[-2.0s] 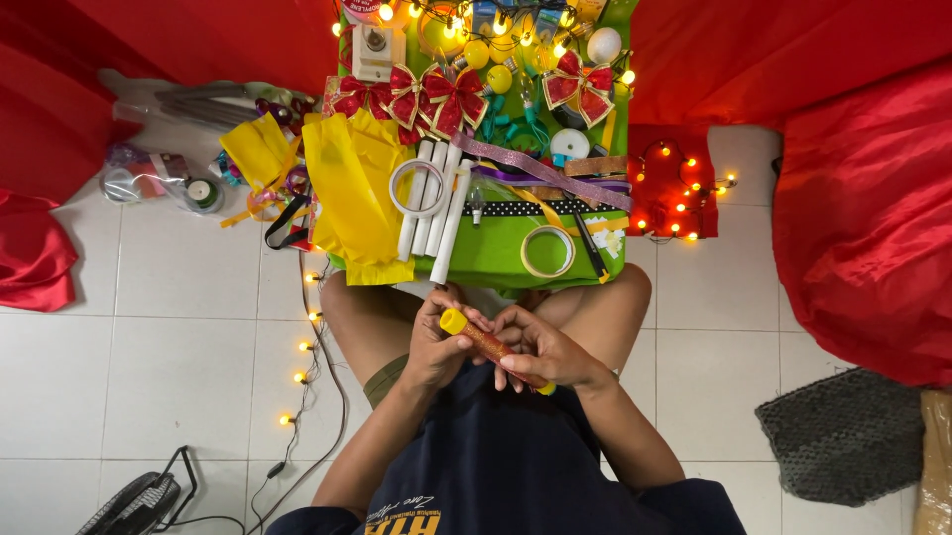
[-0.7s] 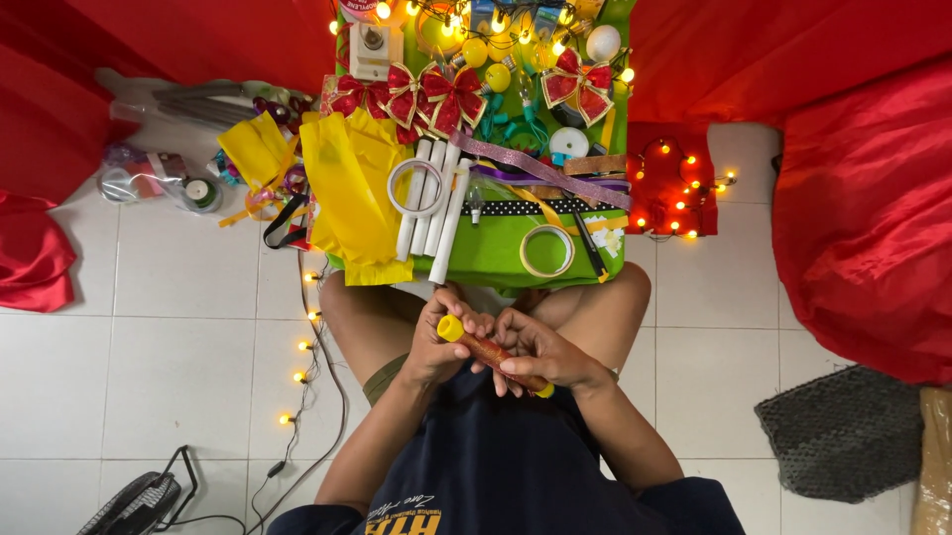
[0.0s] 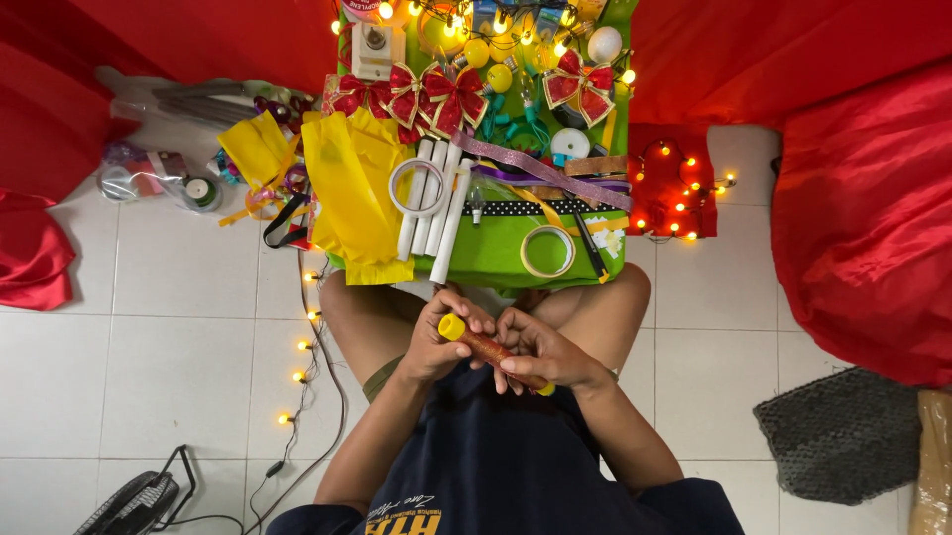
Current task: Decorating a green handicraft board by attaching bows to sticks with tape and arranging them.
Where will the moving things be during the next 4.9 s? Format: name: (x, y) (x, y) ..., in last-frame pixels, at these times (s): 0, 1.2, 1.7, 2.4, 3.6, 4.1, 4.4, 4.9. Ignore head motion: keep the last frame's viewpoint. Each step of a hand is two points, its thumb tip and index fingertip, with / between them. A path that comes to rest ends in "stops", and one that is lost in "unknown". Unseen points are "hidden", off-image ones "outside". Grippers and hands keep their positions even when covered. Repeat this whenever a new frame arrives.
orange glitter stick with yellow ends: (495, 354) (497, 318) (496, 315) (523, 301) (512, 277) (505, 281) (499, 285) (451, 292)
left hand: (469, 350)/(461, 311) (469, 299)/(470, 274) (484, 309)/(473, 270) (468, 286)/(495, 280) (482, 314)/(498, 294) (486, 318)/(487, 295) (476, 304)/(485, 279) (439, 277)/(448, 262)
right hand: (508, 364)/(505, 340) (497, 337)/(502, 306) (500, 336)/(501, 303) (534, 309)/(505, 287) (499, 297)/(503, 274) (488, 305)/(491, 277) (489, 313)/(492, 286) (484, 294)/(482, 270)

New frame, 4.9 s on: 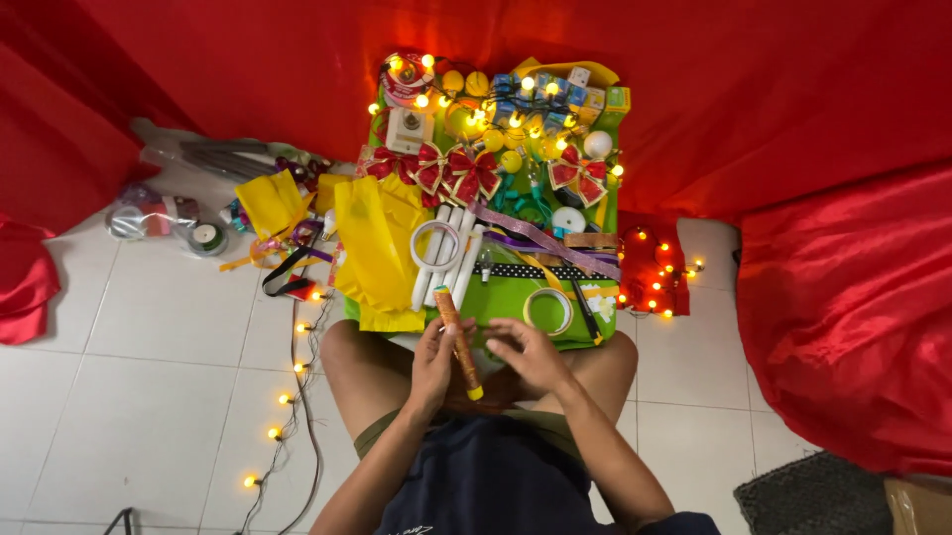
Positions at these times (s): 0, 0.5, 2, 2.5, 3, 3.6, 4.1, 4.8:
orange glitter stick with yellow ends: (460, 343) (444, 358) (502, 367) (499, 364) stops
clear candle light bulb: (486, 263) (486, 263) (538, 323) (538, 322) (549, 323) stops
left hand: (450, 328)/(459, 314) (438, 341)/(448, 327) (502, 375)/(511, 364) (498, 375)/(500, 357) (503, 378)/(505, 357) stops
right hand: (492, 346)/(489, 324) (499, 251)/(521, 237) (557, 313)/(541, 278) (545, 316)/(551, 284) (564, 316)/(553, 284) (562, 317)/(555, 293) (562, 322)/(556, 291) (555, 322)/(558, 285)

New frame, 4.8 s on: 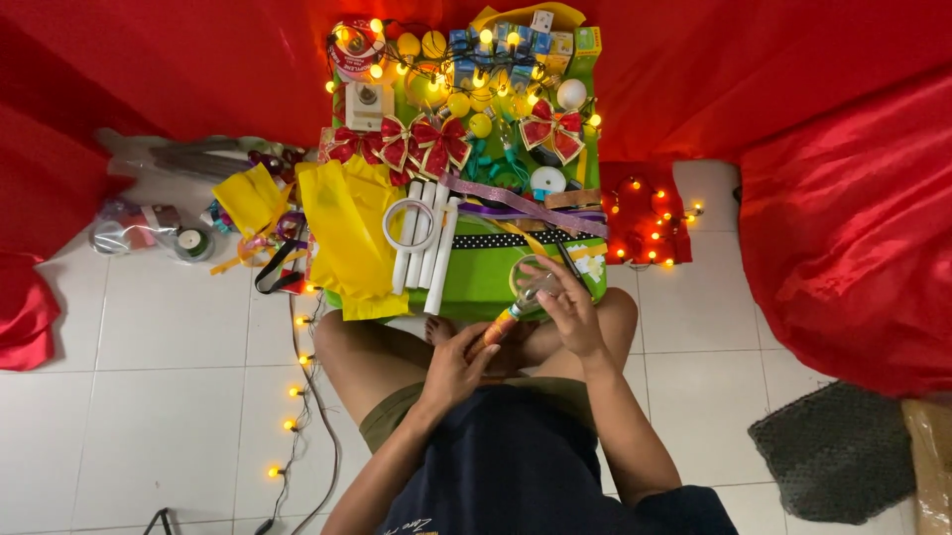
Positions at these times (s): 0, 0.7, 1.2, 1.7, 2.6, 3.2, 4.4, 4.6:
orange glitter stick with yellow ends: (491, 336) (484, 331) (483, 330) (455, 326) (452, 326) (472, 274) (482, 272) (480, 269)
clear candle light bulb: (531, 294) (527, 292) (525, 293) (440, 246) (429, 256) (455, 198) (477, 196) (476, 197)
left hand: (496, 349)/(494, 326) (491, 347)/(487, 323) (491, 344)/(485, 320) (445, 311)/(454, 297) (469, 316)/(449, 306) (473, 263)/(473, 250) (489, 263)/(487, 250) (488, 262)/(485, 248)
right hand: (537, 292)/(538, 254) (524, 293)/(529, 257) (525, 291)/(532, 256) (468, 357)/(470, 325) (460, 367)/(461, 343) (490, 336)/(495, 308) (547, 363)/(604, 357) (541, 370)/(601, 356)

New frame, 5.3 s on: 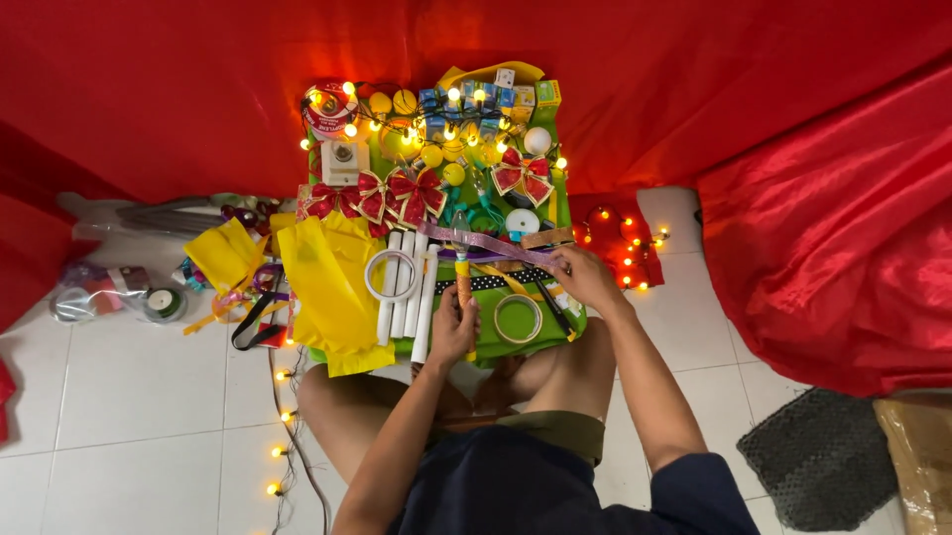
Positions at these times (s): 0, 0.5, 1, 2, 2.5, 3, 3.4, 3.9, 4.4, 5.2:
orange glitter stick with yellow ends: (466, 306) (467, 308) (469, 311) (470, 311) (472, 314) (475, 329) (465, 363) (463, 375) (463, 371) (418, 367)
clear candle light bulb: (460, 235) (459, 239) (445, 242) (445, 241) (447, 243) (465, 251) (444, 294) (442, 305) (444, 298) (363, 302)
left hand: (472, 299)/(468, 288) (474, 301)/(471, 290) (470, 298)/(471, 287) (469, 300)/(471, 287) (473, 304)/(475, 289) (472, 320)/(476, 303) (459, 356)/(462, 338) (464, 364)/(464, 337) (459, 362)/(460, 333) (405, 354)/(401, 328)
right hand: (553, 274)/(549, 259) (538, 285)/(537, 278) (491, 350)/(493, 334) (493, 363)/(494, 348) (478, 356)/(493, 336) (483, 375)/(482, 355) (474, 406)/(475, 376) (471, 411)/(472, 383) (470, 409)/(472, 382) (539, 187)/(549, 193)

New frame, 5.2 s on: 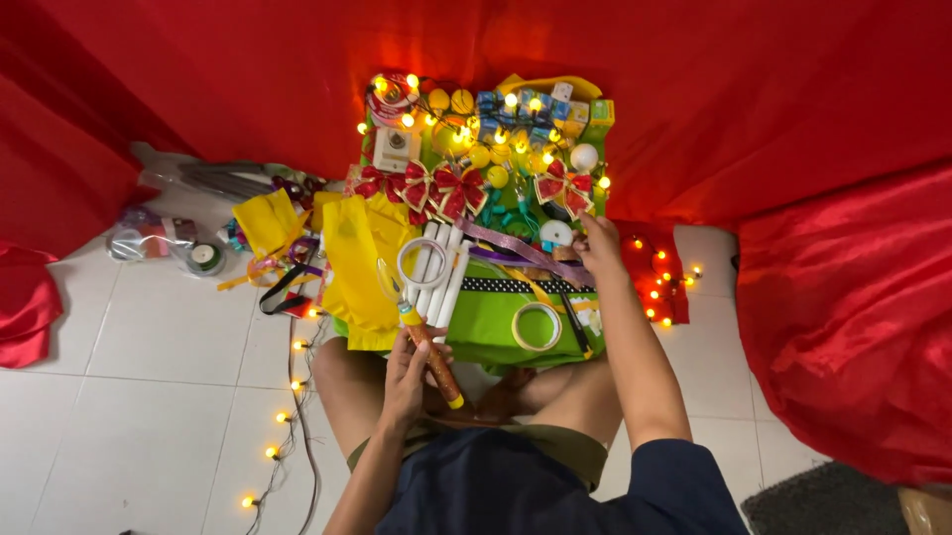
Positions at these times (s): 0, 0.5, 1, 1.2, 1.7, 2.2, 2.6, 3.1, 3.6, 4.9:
orange glitter stick with yellow ends: (433, 358) (427, 359) (449, 371) (448, 375) (435, 375) (436, 374) (431, 365) (424, 354) (422, 359) (444, 306)
clear candle light bulb: (393, 285) (377, 290) (422, 295) (414, 303) (395, 310) (399, 308) (393, 307) (402, 293) (398, 298) (464, 256)
red bow with gold trim: (564, 187) (574, 202) (498, 357) (488, 364) (473, 368) (474, 367) (476, 358) (466, 346) (465, 350) (480, 323)
left hand: (423, 342)/(423, 318) (415, 347)/(415, 322) (459, 357)/(453, 332) (471, 360)/(455, 342) (461, 362)/(442, 347) (462, 359)/(443, 347) (458, 350)/(438, 343) (439, 334)/(424, 330) (436, 336)/(421, 334) (464, 307)/(446, 298)
right hand: (579, 210)/(588, 218) (589, 208)/(597, 217) (540, 356)/(544, 350) (525, 359)/(531, 346) (493, 365)/(493, 362) (490, 371)/(491, 367) (489, 377)/(495, 374) (592, 349)/(596, 347) (587, 325)/(589, 327) (565, 333)/(567, 322)

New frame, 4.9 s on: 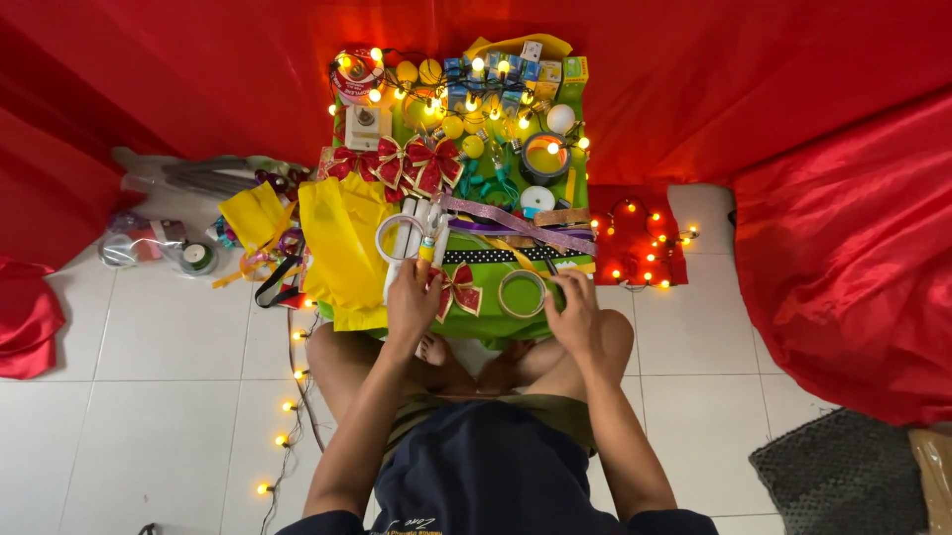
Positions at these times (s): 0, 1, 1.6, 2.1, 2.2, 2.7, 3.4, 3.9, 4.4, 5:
orange glitter stick with yellow ends: (422, 278) (435, 228) (439, 253) (440, 253) (440, 253) (440, 255) stops
clear candle light bulb: (431, 223) (443, 153) (452, 182) (451, 183) (451, 183) (443, 191) stops
pale yellow tape roll: (521, 294) (521, 294) (523, 288) (522, 284) (524, 282) (516, 292) (495, 322) (507, 309) stops
left hand: (442, 277)/(424, 269) (444, 219)/(431, 206) (443, 233)/(435, 221) (448, 233)/(440, 220) (447, 233)/(439, 220) (459, 253)/(452, 233) (471, 336)/(480, 316) (479, 329)/(475, 318) stops
right hand: (549, 293)/(550, 283) (525, 314)/(528, 305) (526, 318)/(523, 302) (530, 310)/(521, 304) (531, 311)/(525, 305) (522, 319)/(518, 315) (503, 341)/(509, 312) (495, 336)/(503, 319) (491, 335)/(497, 319) (491, 336)/(495, 321)

